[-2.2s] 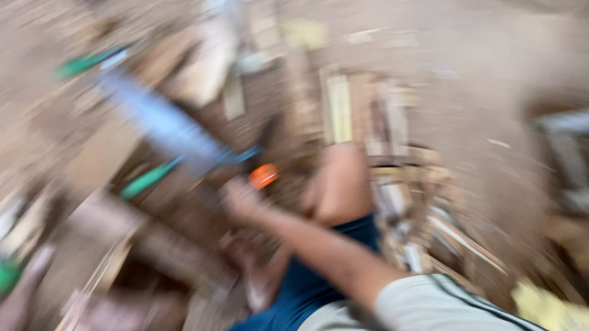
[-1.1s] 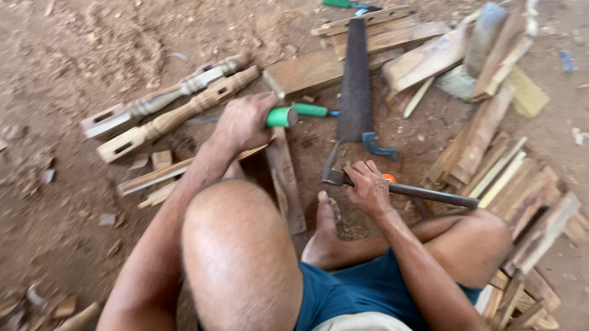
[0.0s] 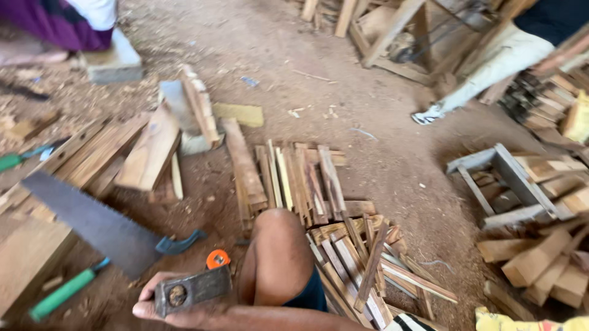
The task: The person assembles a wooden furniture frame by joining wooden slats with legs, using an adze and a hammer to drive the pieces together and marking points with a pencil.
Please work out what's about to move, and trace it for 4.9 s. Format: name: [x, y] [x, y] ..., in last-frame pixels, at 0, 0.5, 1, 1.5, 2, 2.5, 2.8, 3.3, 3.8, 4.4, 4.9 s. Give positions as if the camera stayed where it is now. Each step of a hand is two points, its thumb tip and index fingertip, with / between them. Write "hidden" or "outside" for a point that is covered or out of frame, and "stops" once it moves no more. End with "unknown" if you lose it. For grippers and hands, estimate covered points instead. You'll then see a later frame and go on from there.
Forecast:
adze with dark handle: [191, 291] [172, 274] [157, 261] [153, 228] [146, 234] [145, 237] [147, 237] [145, 242] [147, 250] [86, 264] [101, 291]
left hand: [105, 292]/[99, 269] [143, 262]/[137, 240] [81, 278]/[68, 253] outside outside outside outside outside outside outside outside/[32, 330]

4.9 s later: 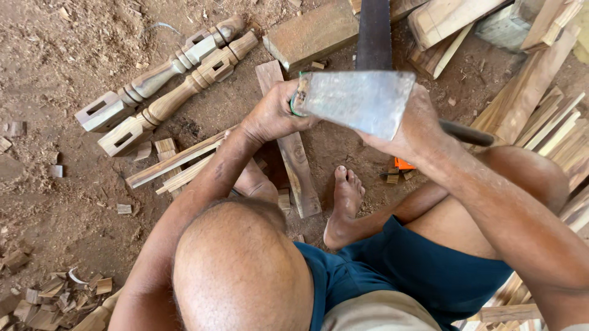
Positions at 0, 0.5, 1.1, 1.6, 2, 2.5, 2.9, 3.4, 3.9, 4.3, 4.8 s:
adze with dark handle: [377, 106] [372, 86] [541, 85] [536, 71] [533, 70] [515, 75] [416, 84] [523, 89] [482, 100] [421, 94] [403, 73]
chisel with thick green handle: [296, 104] [302, 113] [311, 84] [320, 91] [319, 95] [312, 81] [312, 102] [312, 106] [307, 109] [304, 117] [295, 70]
left hand: [319, 122]/[326, 91] [321, 130]/[327, 104] [336, 93]/[329, 80] [340, 102]/[337, 83] [339, 106]/[336, 89] [333, 96]/[329, 81] [333, 115]/[334, 94] [330, 118]/[326, 104] [325, 123]/[323, 109] [320, 128]/[325, 103] [316, 67]/[309, 59]
right hand: [359, 121]/[359, 100] [361, 114]/[374, 107] [483, 78]/[481, 85] [486, 57]/[488, 67] [472, 61]/[475, 74] [422, 80]/[435, 79] [361, 113]/[368, 92] [372, 102]/[379, 80] [362, 109]/[369, 104] [373, 97]/[370, 89] [358, 94]/[365, 76]

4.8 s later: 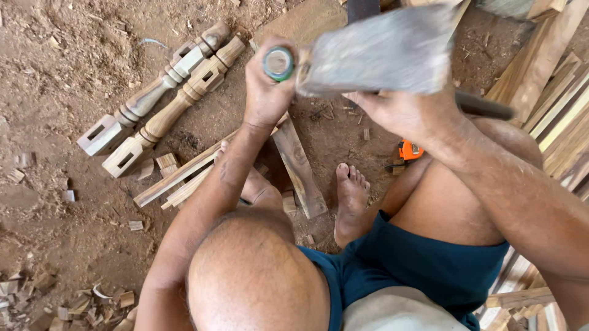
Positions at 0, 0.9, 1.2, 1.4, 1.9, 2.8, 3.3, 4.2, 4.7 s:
adze with dark handle: [387, 60] [430, 33] [428, 29] [417, 31] [435, 37] [441, 100] [352, 86] [423, 68] [381, 94]
chisel with thick green handle: [278, 66] [312, 92] [313, 94] [318, 104] [296, 91] [294, 108] [287, 121] [301, 89] [281, 71]
left hand: [300, 60]/[291, 52] [330, 101]/[326, 84] [330, 104]/[327, 87] [333, 109]/[333, 96] [316, 104]/[312, 90] [312, 119]/[310, 102] [307, 129]/[312, 104] [319, 99]/[314, 86] [306, 80]/[302, 58]
right hand: [341, 88]/[346, 68] [387, 25]/[409, 31] [381, 30]/[401, 35] [369, 33]/[387, 50] [346, 80]/[361, 51] [339, 100]/[340, 81] [348, 94]/[347, 88] [344, 80]/[348, 60] [345, 85]/[359, 72]

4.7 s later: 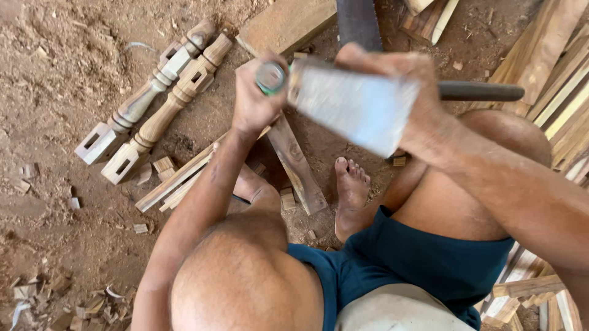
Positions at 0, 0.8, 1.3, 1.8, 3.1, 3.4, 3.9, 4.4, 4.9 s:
adze with dark handle: [373, 101] [455, 52] [455, 58] [419, 56] [400, 32] [338, 64] [372, 57] [368, 59] [367, 46]
chisel with thick green handle: [270, 80] [348, 52] [349, 62] [343, 67] [274, 98] [279, 101] [261, 83] [307, 83] [320, 58]
wooden slat with tenon ends: [200, 179] [200, 179] [200, 179] [200, 179] [200, 179] [200, 179] [200, 179] [200, 179] [209, 154]
left hand: [296, 88]/[290, 65] [355, 66]/[358, 49] [353, 76]/[359, 57] [347, 81]/[356, 63] [291, 114]/[292, 98] [293, 117]/[297, 90] [295, 73]/[275, 60] [279, 117]/[274, 75] [195, 151]/[213, 150]
right hand: [334, 93]/[348, 79] [416, 6]/[438, 12] [420, 1]/[426, 4] [394, 51]/[420, 41] [310, 66]/[320, 51] [327, 82]/[335, 76] [319, 89]/[331, 76] [320, 126]/[305, 92] [321, 97]/[309, 75]

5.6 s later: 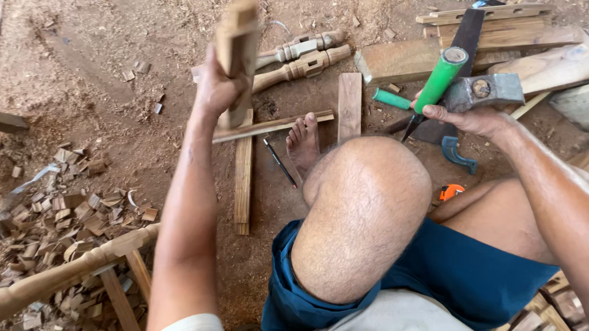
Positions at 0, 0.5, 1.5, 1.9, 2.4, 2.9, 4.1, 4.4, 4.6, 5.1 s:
adze with dark handle: [474, 94] [478, 100] [462, 101] [463, 98] [460, 99] [478, 91] [471, 93] [473, 97] [474, 97] [499, 60]
chisel with thick green handle: [435, 87] [433, 94] [409, 100] [409, 96] [410, 96] [395, 85] [398, 88] [398, 101] [395, 96] [396, 102]
wooden slat with tenon ends: [237, 64] [263, 160] [287, 143] [295, 139] [285, 132] stops
left hand: [241, 83]/[226, 46] [283, 154]/[281, 144] [266, 158]/[270, 140] [275, 153]/[283, 132] [428, 90]/[431, 75] [417, 99]/[411, 86] [402, 107]/[411, 94] [402, 122]/[410, 110] [401, 114]/[407, 103] [398, 123]/[409, 107]
right hand: [427, 115]/[415, 103] [424, 119]/[417, 108] [413, 129]/[409, 122] [414, 124]/[407, 122] [405, 129]/[410, 119] [422, 115]/[416, 107] [415, 116]/[411, 109] [415, 124]/[415, 114] [418, 122]/[416, 111] [460, 78]/[473, 83]

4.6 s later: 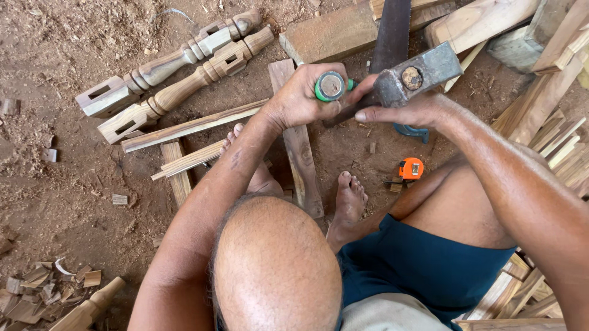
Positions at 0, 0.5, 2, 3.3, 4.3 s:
adze with dark handle: [410, 78] [429, 37] [408, 68] [482, 47] [473, 44]
chisel with thick green handle: [328, 89] [330, 94] [312, 109] [336, 96] [334, 99]
left hand: [338, 108]/[342, 95] [337, 118]/[345, 98] [323, 129]/[336, 106] [351, 110]/[353, 89] [344, 114]/[348, 98]
right hand: [358, 115]/[353, 100] [391, 64]/[407, 65] [387, 95]/[389, 87] [411, 58]/[423, 75] [415, 54]/[425, 67]

